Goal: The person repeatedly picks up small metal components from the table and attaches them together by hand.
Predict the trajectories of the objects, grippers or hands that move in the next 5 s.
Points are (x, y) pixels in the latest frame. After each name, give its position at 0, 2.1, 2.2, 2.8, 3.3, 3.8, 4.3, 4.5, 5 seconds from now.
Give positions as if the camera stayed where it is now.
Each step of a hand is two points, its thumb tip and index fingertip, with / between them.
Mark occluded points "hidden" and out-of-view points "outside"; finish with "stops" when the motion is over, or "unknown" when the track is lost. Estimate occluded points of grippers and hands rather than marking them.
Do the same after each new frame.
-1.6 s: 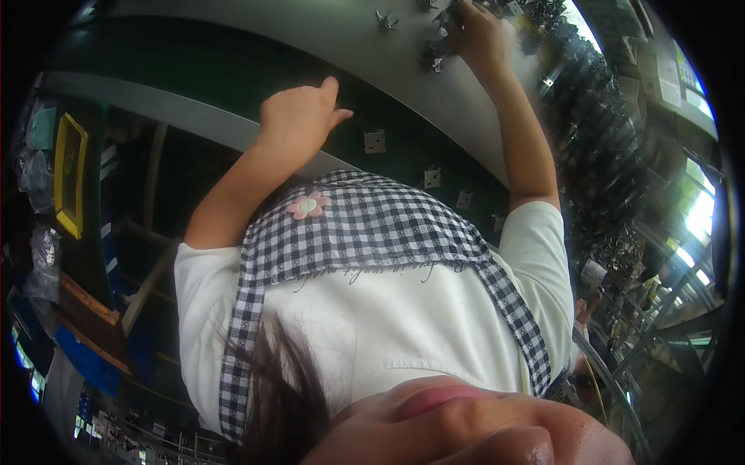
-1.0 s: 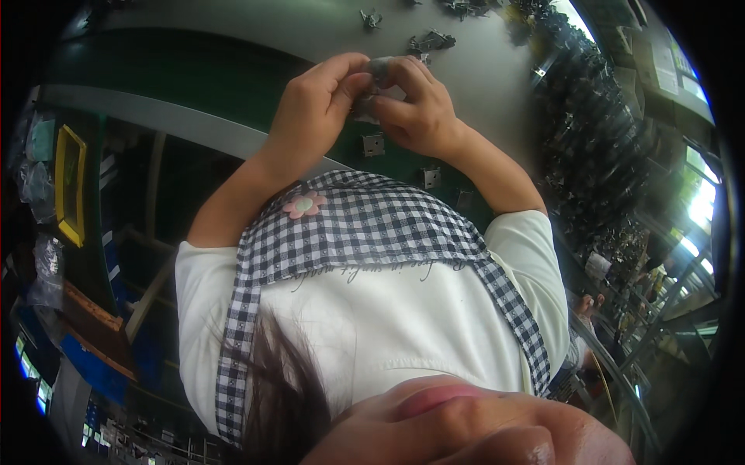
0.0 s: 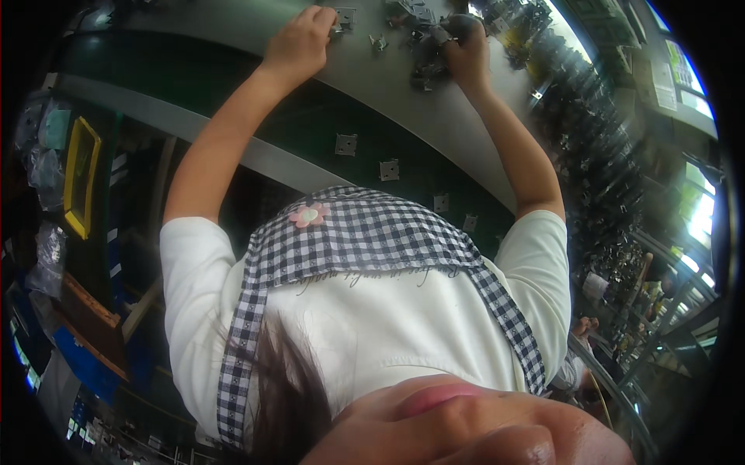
square metal bracket: (343, 19) (326, 136) (333, 138) (357, 154) stops
square metal bracket: hidden hidden hidden hidden hidden (339, 85) (354, 118) (363, 119) (361, 122)
small metal clip: (378, 43) (372, 47) (383, 43) (359, 111) (370, 123) (379, 116) (387, 100) (376, 118) (372, 120)
left hand: (327, 32)/(329, 21) (342, 141)/(323, 122) (345, 146)/(324, 127) (356, 103)/(357, 90) (371, 102)/(372, 72) (339, 99)/(323, 84) (353, 133)/(356, 107) (356, 128)/(360, 101) (362, 136)/(365, 111)
right hand: (441, 29)/(455, 19) (377, 71)/(377, 67) (392, 59)/(394, 52) (387, 116)/(382, 94) (375, 116)/(373, 108) (397, 117)/(387, 100) (393, 98)/(395, 82) (381, 116)/(381, 101) (375, 118)/(366, 98)

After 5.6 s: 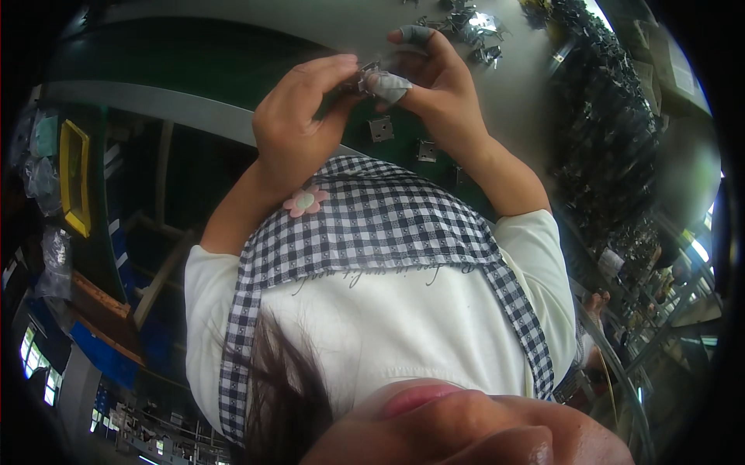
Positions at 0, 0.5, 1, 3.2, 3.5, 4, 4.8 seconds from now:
square metal bracket: (359, 83) (360, 86) (326, 99) (342, 85) (343, 89) (350, 74) (363, 101)
small metal clip: (369, 79) (373, 82) (387, 88) (365, 84) (360, 79) hidden hidden
left hand: (355, 91)/(351, 66) (358, 93)/(353, 70) (358, 116)/(322, 54) (341, 86)/(344, 56) (354, 99)/(356, 70) (367, 104)/(367, 57) (359, 108)/(341, 83)
right hand: (375, 82)/(386, 38) (386, 89)/(376, 50) (399, 94)/(397, 34) (370, 86)/(373, 62) (363, 80)/(368, 63) (357, 81)/(335, 78) (422, 10)/outside

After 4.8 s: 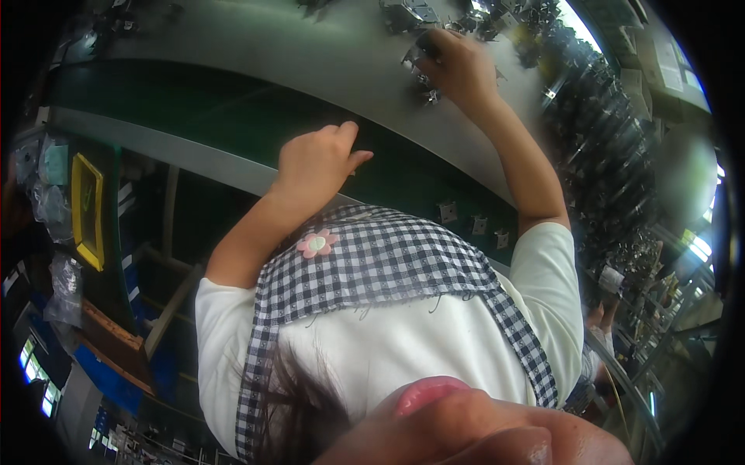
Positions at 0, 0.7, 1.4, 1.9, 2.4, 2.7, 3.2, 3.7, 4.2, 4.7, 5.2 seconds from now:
square metal bracket: (373, 176) (383, 198) stops
square metal bracket: hidden (371, 118) (374, 27) (324, 65) (324, 65) (324, 65) (291, 64) (364, 149) (369, 164) (366, 169) (366, 175)
small metal clip: hidden hidden (483, 88) (400, 118) (392, 153) (405, 148) (417, 169) (380, 139) (377, 153) hidden hidden
left hand: (365, 162)/(347, 137) (361, 129)/(375, 102) (374, 41)/(377, 14) (388, 133)/(360, 72) (402, 169)/(402, 144) (381, 145)/(389, 109) (318, 68)/(318, 44) (363, 153)/(367, 127) (363, 163)/(373, 138) (378, 174)/(376, 132) (374, 152)/(361, 126)
right hand: (420, 59)/(423, 44) (375, 135)/(371, 121) (494, 84)/(489, 82) (418, 108)/(411, 103) (395, 157)/(393, 143) (412, 150)/(414, 136) (421, 167)/(423, 146) (386, 140)/(385, 122) (377, 152)/(372, 121) (371, 152)/(355, 151) (472, 115)/(457, 96)

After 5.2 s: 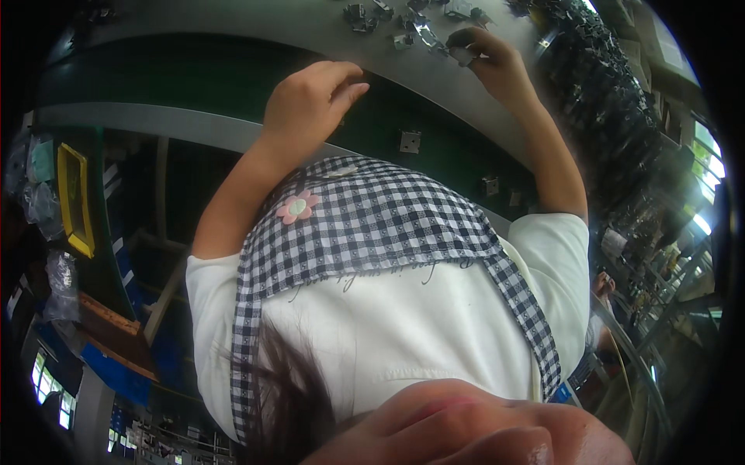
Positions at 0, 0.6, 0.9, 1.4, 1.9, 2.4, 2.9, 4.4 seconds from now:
small metal clip: (445, 50) (377, 67) (360, 91) (387, 85) (374, 81) (368, 77) (363, 81) hidden
square metal bracket: hidden hidden hidden (301, 28) (359, 78) (333, 72) (349, 87) (381, 72)
left hand: (359, 98)/(345, 74) (366, 74)/(367, 55) (355, 90)/(368, 58) (334, 41)/(319, 5) (361, 95)/(369, 66) (328, 84)/(324, 58) (347, 95)/(340, 69) (366, 91)/(367, 59)
right hand: (463, 61)/(446, 41) (380, 90)/(371, 84) (367, 92)/(364, 79) (404, 88)/(390, 76) (383, 93)/(377, 76) (372, 80)/(370, 60) (368, 79)/(363, 54) (381, 74)/(381, 56)

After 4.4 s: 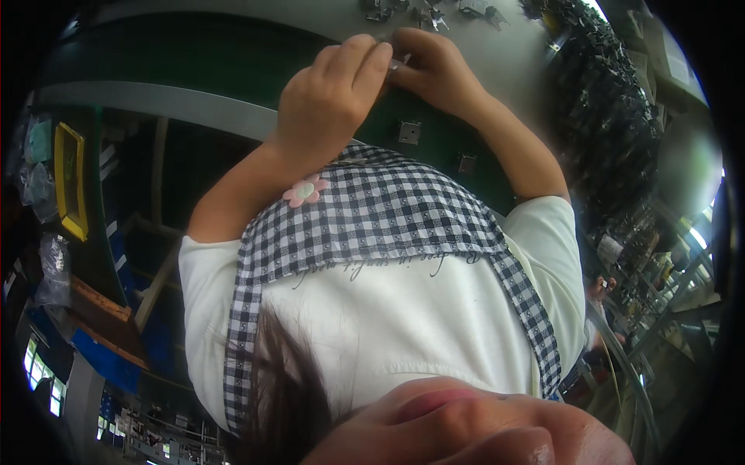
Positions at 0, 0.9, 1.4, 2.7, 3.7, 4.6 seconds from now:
square metal bracket: (391, 63) (374, 72) (363, 91) (383, 125) stops
square metal bracket: hidden hidden hidden hidden outside (344, 80)
small metal clip: hidden hidden hidden hidden outside (359, 76)
left hand: (374, 81)/(378, 49) (373, 91)/(368, 67) (363, 115)/(367, 86) outside outside (349, 92)/(351, 61)
right hand: (391, 65)/(392, 47) (379, 78)/(369, 67) (369, 92)/(362, 83) outside (442, 0)/outside (358, 73)/(362, 62)

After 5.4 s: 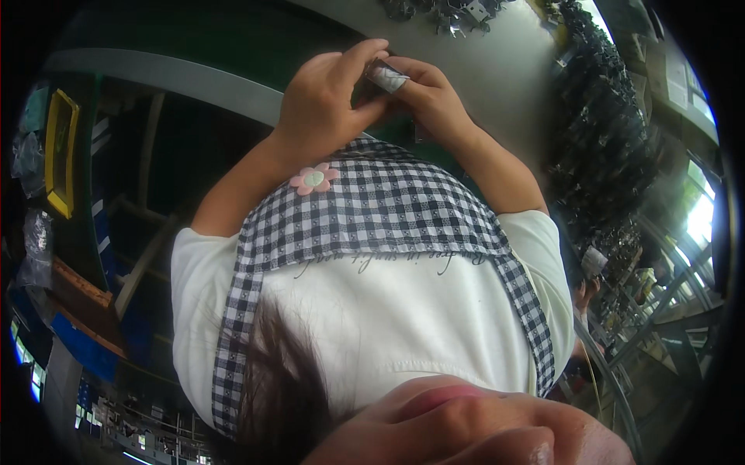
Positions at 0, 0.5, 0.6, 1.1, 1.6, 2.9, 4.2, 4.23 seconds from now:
square metal bracket: (375, 74) (370, 84) (369, 86) (365, 96) (365, 96) (365, 96) hidden hidden
small metal clip: hidden (421, 47) (409, 82) (378, 61) (394, 73) (386, 67) hidden hidden
square metal bracket: hidden hidden hidden hidden hidden (374, 74) (404, 55) (407, 54)
left hand: (385, 98)/(384, 46) (380, 73)/(379, 31) (394, 93)/(404, 39) (364, 75)/(370, 46) outside (354, 76)/(373, 45) (387, 72)/(393, 38) (384, 75)/(394, 45)
right hand: (383, 67)/(360, 67) (435, 45)/(434, 28) (417, 71)/(412, 56) (376, 84)/(366, 72) (403, 74)/(399, 60) (378, 68)/(375, 53) (413, 62)/(391, 52) (411, 62)/(389, 52)

